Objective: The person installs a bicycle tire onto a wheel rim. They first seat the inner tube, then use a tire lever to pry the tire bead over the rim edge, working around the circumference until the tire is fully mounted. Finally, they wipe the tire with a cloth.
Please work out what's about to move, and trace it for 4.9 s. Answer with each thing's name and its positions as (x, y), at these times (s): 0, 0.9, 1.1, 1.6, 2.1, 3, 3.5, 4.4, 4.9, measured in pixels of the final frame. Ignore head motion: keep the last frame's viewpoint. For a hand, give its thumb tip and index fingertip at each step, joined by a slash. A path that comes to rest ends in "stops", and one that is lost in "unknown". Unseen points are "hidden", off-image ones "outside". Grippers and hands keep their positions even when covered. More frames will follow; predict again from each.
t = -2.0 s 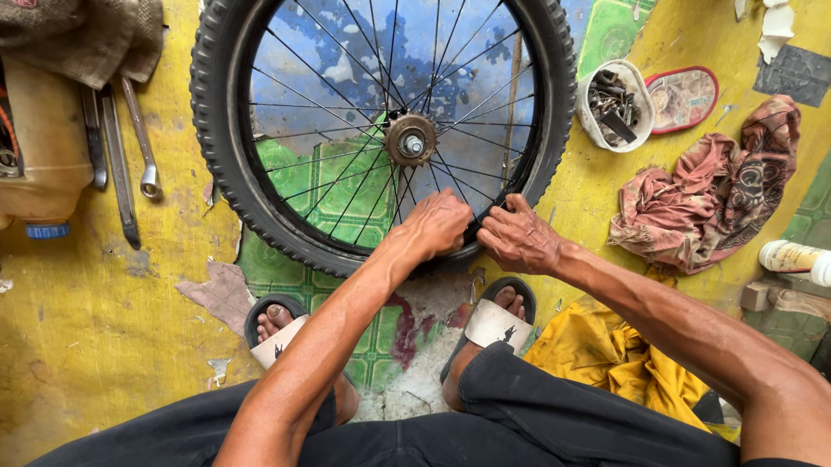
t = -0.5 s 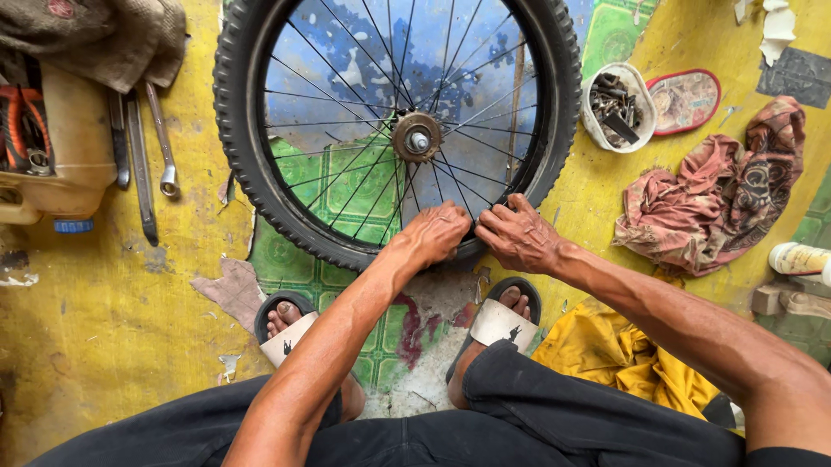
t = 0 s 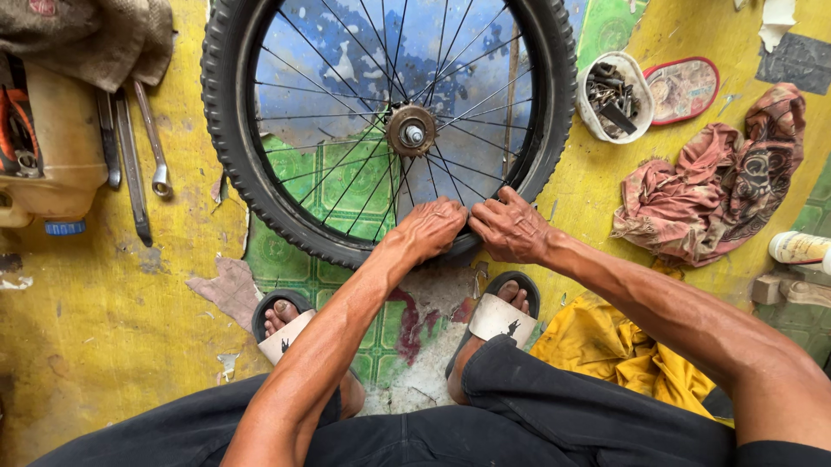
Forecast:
bicycle wheel with black knobby tire: (391, 86) (395, 89) (396, 95) (404, 98) (411, 97) (415, 79) (441, 60) stops
left hand: (449, 229)/(457, 218) (448, 247)/(451, 224) (444, 268)/(446, 235) (388, 276)/(389, 243) (388, 268)/(339, 250) (270, 164)/(285, 177) (304, 150)/(305, 159) (300, 149)/(315, 155) (301, 145)/(315, 147)
right hand: (486, 236)/(480, 224) (482, 255)/(479, 223) (472, 260)/(480, 229) (424, 234)/(405, 229) (401, 234)/(395, 231) (320, 169)/(324, 168) (340, 154)/(332, 150) (343, 159)/(350, 155) (341, 153)/(340, 152)

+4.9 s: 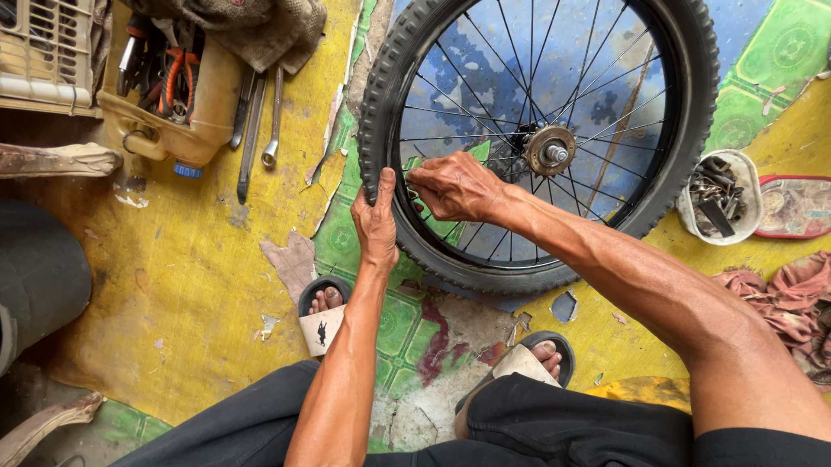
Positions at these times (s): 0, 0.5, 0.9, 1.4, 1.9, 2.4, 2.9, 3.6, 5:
bicycle wheel with black knobby tire: (538, 127) (537, 127) (535, 124) (533, 123) (531, 113) (531, 112) (531, 112) (511, 120) (528, 120)
left hand: (385, 172)/(396, 174) (384, 162)/(387, 160) (394, 182)/(394, 177) (394, 153)/(381, 153) (390, 147)/(358, 131) (386, 151)/(367, 136) (382, 154)/(377, 145) (382, 136)/(371, 146) (397, 137)/(380, 143)
right hand: (417, 187)/(417, 186) (416, 190)/(409, 185) (428, 206)/(425, 205) (425, 145)/(419, 132) (409, 110)/(416, 66) (393, 121)/(415, 88) (392, 129)/(411, 100) outside outside

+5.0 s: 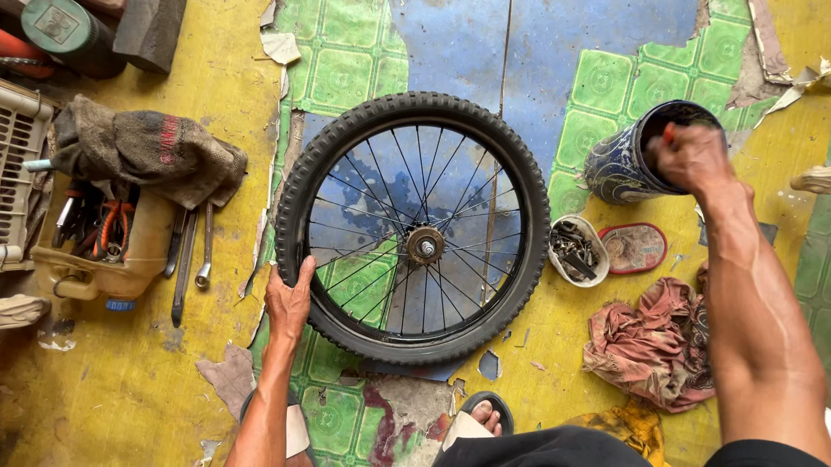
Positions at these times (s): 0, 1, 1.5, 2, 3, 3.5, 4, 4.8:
orange-handled brush: (669, 134) (664, 127) (664, 127) (711, 130) hidden hidden hidden hidden
green-handled brush: hidden hidden hidden hidden (729, 118) (328, 202) (477, 127) (489, 325)
left hand: (312, 257)/(300, 262) (317, 259)/(274, 254) (363, 263)/(343, 235) (566, 408)/(579, 400) (297, 245)/(255, 238) (286, 237)/(280, 235) (286, 232)/(278, 235) (285, 236)/(287, 243)
right hand: (656, 142)/(663, 144) (634, 162)/(642, 163) (649, 134)/(661, 144) (693, 130)/(714, 128) (735, 110)/(739, 99) (325, 209)/(321, 206) (467, 129)/(471, 121) (486, 331)/(488, 323)

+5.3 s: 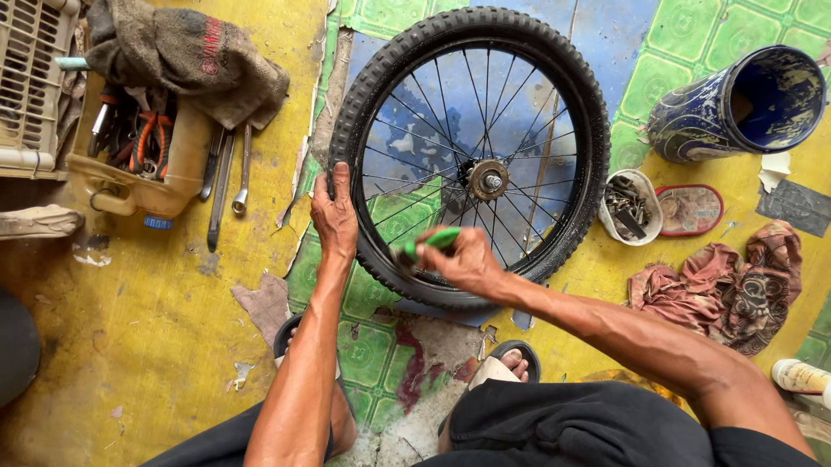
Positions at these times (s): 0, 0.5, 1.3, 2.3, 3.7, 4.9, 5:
green-handled brush: (426, 245) (395, 218) (579, 237) hidden (746, 122) stops
long flat metal tire lever: (221, 192) (221, 192) (221, 192) (221, 192) (498, 231) (531, 284) (529, 288)
left hand: (342, 162)/(336, 170) (334, 169)/(332, 175) (336, 171)/(345, 190) (221, 211)/(190, 203) (345, 215)/(340, 215) (420, 287)/(411, 284) (420, 286)/(409, 279)
right hand: (425, 249)/(418, 247) (394, 223)/(387, 220) (576, 234)/(569, 234) (645, 145)/(649, 137) (514, 252)/(512, 243) (515, 294)/(529, 292) (511, 297)/(524, 294)

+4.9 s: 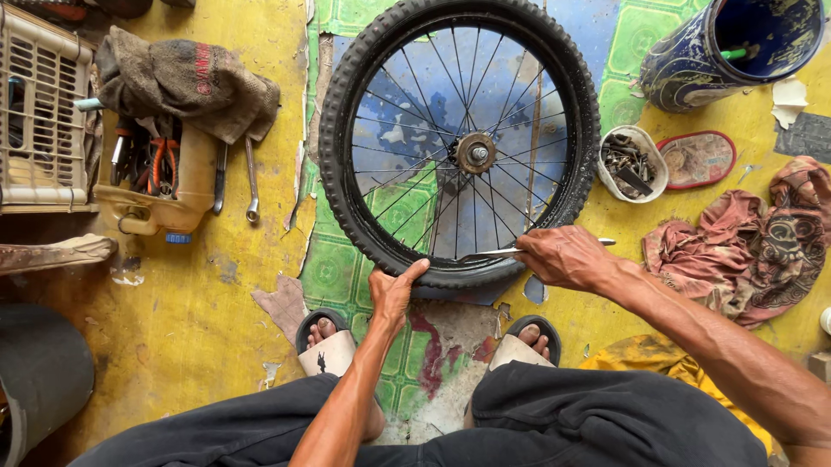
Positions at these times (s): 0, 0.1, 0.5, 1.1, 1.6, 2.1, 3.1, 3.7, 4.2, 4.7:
long flat metal tire lever: (535, 249) (534, 253) (594, 290) (588, 285) stops
left hand: (425, 265)/(417, 264) (424, 264)/(414, 259) (420, 258)/(411, 250) (428, 260)/(418, 250) (429, 257)/(418, 240) (365, 211)/(360, 212) (343, 185)/(343, 187) (328, 147)/(327, 148) (344, 135)/(306, 139) (331, 122)/(332, 123)
right hand: (518, 259)/(533, 255) (514, 261)/(527, 258) (564, 294)/(571, 282) (523, 250)/(539, 233) (532, 247)/(544, 230) (539, 228)/(548, 212) (578, 184)/(579, 178) (583, 141)/(579, 146) (579, 118)/(597, 107) (583, 85)/(579, 84)

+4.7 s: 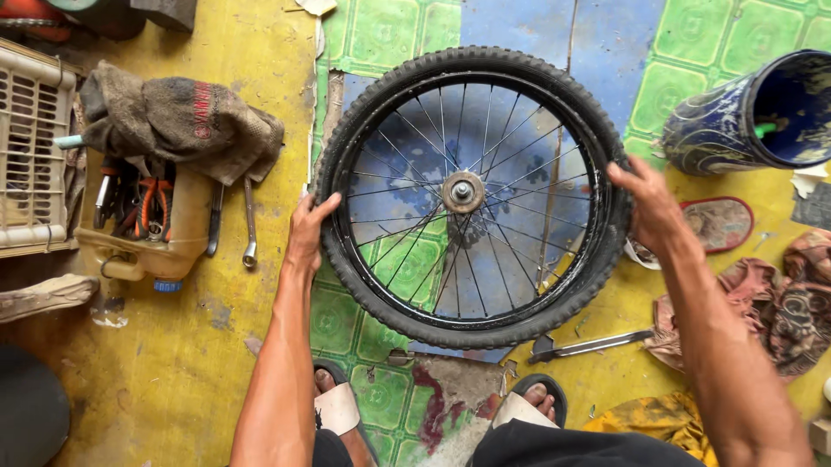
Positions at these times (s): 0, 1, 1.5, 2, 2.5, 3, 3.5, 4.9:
bicycle wheel with black knobby tire: (470, 197) (470, 194) (470, 193) (472, 198) (470, 210) (470, 211) (470, 217) (472, 219)
left hand: (340, 189)/(340, 184) (346, 149)/(338, 156) (351, 138)/(340, 138) (368, 142)/(353, 138) (367, 149)/(360, 155) (401, 128)/(383, 100) (404, 119)/(387, 114) (325, 253)/(332, 258)
right hand: (609, 168)/(602, 161) (574, 107)/(581, 113) (564, 95)/(568, 107) (556, 107)/(559, 87) (549, 120)/(556, 112) (515, 107)/(515, 78) (510, 110)/(517, 83) (440, 342)/(437, 342)

